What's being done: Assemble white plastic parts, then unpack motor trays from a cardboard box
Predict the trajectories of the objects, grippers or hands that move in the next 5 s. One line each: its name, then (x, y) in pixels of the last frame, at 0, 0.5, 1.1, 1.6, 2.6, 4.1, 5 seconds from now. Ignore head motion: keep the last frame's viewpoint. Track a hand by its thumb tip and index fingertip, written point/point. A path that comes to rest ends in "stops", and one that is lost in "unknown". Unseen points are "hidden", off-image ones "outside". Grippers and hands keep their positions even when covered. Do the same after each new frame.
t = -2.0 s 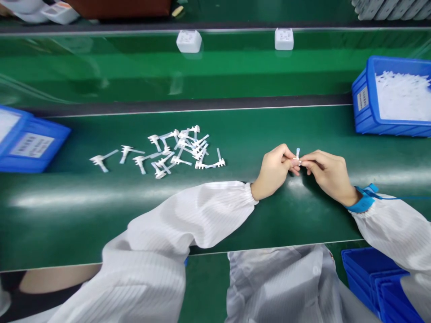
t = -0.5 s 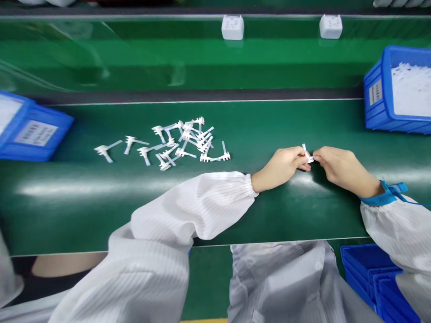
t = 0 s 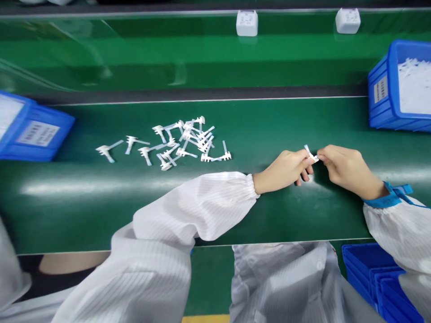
blue anti-static wrist strap: (389, 196) (381, 202) (369, 209) (373, 205) (390, 198) (392, 197) (380, 198)
left hand: (314, 160)/(310, 169) (311, 160)/(306, 169) (304, 162)/(303, 169) (307, 158)/(304, 168) (316, 158)/(312, 158) (320, 166)/(312, 168) (307, 163)/(307, 170)
right hand: (322, 157)/(320, 166) (325, 163)/(320, 172) (319, 167)/(313, 176) (316, 161)/(314, 170) (318, 154)/(320, 166) (317, 160)/(316, 167) (317, 161)/(313, 169)

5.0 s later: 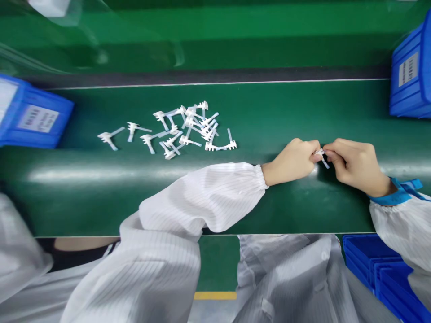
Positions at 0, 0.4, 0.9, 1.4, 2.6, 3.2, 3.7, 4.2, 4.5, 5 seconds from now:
right hand: (329, 151)/(323, 161) (326, 151)/(321, 161) (328, 149)/(325, 155) (326, 153)/(326, 155) (317, 161)/(329, 161) (325, 158)/(329, 160) (330, 156)/(330, 161) (326, 154)/(325, 161) (329, 153)/(325, 162) (325, 154)/(324, 160)

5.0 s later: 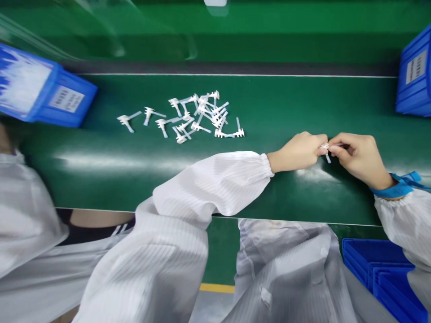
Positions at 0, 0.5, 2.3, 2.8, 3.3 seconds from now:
white plastic connector with tube: (326, 149) (329, 146) (245, 128) stops
short translucent tube: (335, 145) (338, 144) (256, 128) stops
blue anti-static wrist strap: (397, 187) (400, 185) (372, 197) (364, 160) (331, 141)
left hand: (324, 148)/(320, 155) (333, 147)/(326, 154) unknown
right hand: (329, 147)/(328, 153) (340, 141)/(333, 149) (355, 120)/(344, 140) unknown

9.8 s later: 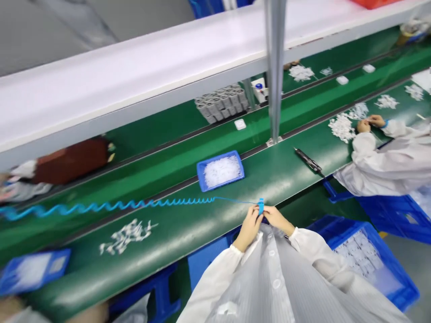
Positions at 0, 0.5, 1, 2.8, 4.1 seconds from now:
blue anti-static wrist strap: (261, 206) (254, 212) (243, 205) (187, 251) (166, 226)
left hand: (262, 215)/(264, 210) (263, 233)/(261, 219) (240, 234)/(246, 221) (184, 254)/(191, 258) (174, 234)/(177, 227)
right hand: (259, 213)/(254, 212) (246, 217)/(243, 208) (230, 200)/(239, 186) unknown

